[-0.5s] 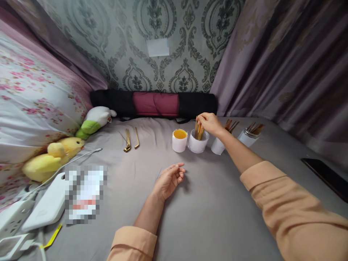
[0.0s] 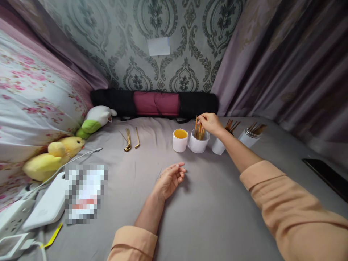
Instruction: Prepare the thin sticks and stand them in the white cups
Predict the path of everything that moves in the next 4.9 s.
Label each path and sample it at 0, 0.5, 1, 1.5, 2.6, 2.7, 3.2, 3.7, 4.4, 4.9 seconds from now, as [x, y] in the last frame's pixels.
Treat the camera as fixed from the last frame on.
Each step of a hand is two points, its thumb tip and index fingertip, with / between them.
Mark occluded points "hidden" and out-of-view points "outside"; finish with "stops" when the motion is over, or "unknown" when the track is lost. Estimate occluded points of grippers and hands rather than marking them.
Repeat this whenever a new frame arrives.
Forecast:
left hand: [180, 166]/[184, 164] [180, 166]/[184, 164] [180, 166]/[183, 164] [180, 166]/[183, 164] [179, 167]/[182, 165] [179, 167]/[181, 166] [173, 164]/[172, 162] [172, 162]/[172, 160] [157, 152]/[154, 152] [144, 150]/[145, 148]
right hand: [200, 118]/[197, 121] [198, 116]/[194, 114] [201, 117]/[197, 117] [203, 116]/[199, 116] [214, 147]/[211, 154] [209, 149]/[207, 158] [196, 154]/[195, 162] stops

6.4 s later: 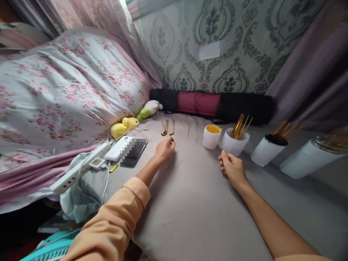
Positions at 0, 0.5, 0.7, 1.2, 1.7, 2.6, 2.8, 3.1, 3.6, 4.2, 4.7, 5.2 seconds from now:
left hand: [174, 142]/[174, 142] [152, 155]/[152, 156] [145, 154]/[145, 155] [175, 132]/[175, 132] [173, 133]/[173, 131] [173, 133]/[173, 132] [173, 133]/[173, 132] [174, 132]/[174, 131] [174, 132]/[174, 131] [178, 129]/[178, 129] [183, 130]/[183, 129] [188, 134]/[188, 133]

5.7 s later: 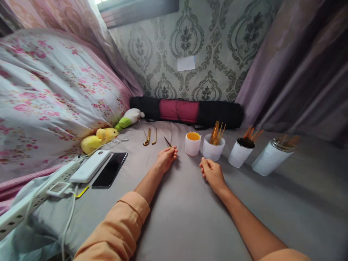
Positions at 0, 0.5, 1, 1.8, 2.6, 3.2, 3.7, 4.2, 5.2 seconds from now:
thin gold utensil: [169, 144] [175, 148] [176, 146] [196, 143] [204, 155] [204, 157] [207, 155] [209, 156] [210, 157]
left hand: [175, 149]/[177, 147] [183, 154]/[184, 154] [187, 161]/[188, 159] [187, 166]/[192, 162] [185, 168]/[190, 165] [186, 168]/[189, 169] [186, 167]/[191, 166] [189, 166]/[191, 164] [194, 172]/[198, 171]
right hand: [202, 159]/[200, 167] [203, 158]/[200, 167] [202, 160]/[199, 167] [200, 161]/[196, 161] [200, 161]/[195, 157] [198, 160]/[195, 159] [202, 158]/[199, 157] [205, 157]/[201, 157] [206, 159]/[203, 162]

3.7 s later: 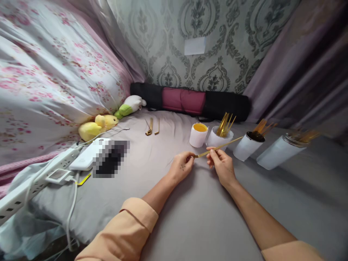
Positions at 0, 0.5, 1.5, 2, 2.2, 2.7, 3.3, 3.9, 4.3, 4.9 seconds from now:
thin gold utensil: [216, 148] [218, 148] [220, 149] [219, 150] [217, 149] [216, 153] [217, 155] [233, 141] [249, 116] [233, 125]
left hand: [193, 159]/[197, 158] [197, 158]/[198, 156] [203, 164]/[206, 164] [202, 164]/[206, 164] [201, 163]/[205, 163] [201, 165]/[204, 164] [200, 166]/[202, 165] [192, 165]/[195, 166] [189, 163]/[194, 164] [188, 162]/[192, 162]
right hand: [212, 150]/[207, 149] [215, 150]/[210, 149] [216, 152]/[212, 154] [215, 151]/[211, 154] [218, 149]/[212, 151] [237, 138]/[228, 139] [243, 137]/[236, 141] [268, 125]/[263, 127] [281, 94]/[273, 99] [240, 106]/[239, 109]

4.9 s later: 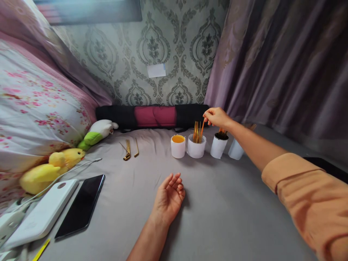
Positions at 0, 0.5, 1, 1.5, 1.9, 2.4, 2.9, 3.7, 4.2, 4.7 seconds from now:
right hand: [203, 115]/[203, 117] [203, 122]/[202, 124] [202, 125]/[202, 126] [201, 123]/[200, 124] [204, 120]/[204, 121] [201, 127]/[200, 129] [202, 127]/[201, 130] [202, 130]/[200, 135] [188, 150]/[186, 157] [188, 157]/[186, 163]

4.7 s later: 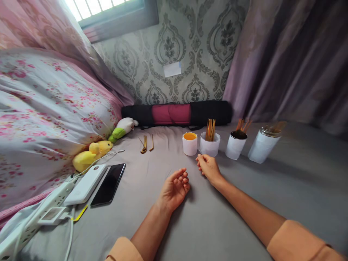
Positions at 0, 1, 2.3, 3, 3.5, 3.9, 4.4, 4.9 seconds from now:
left hand: [183, 170]/[184, 169] [170, 157]/[170, 155] [157, 148]/[157, 147] [155, 146]/[156, 145] [154, 148]/[153, 145] stops

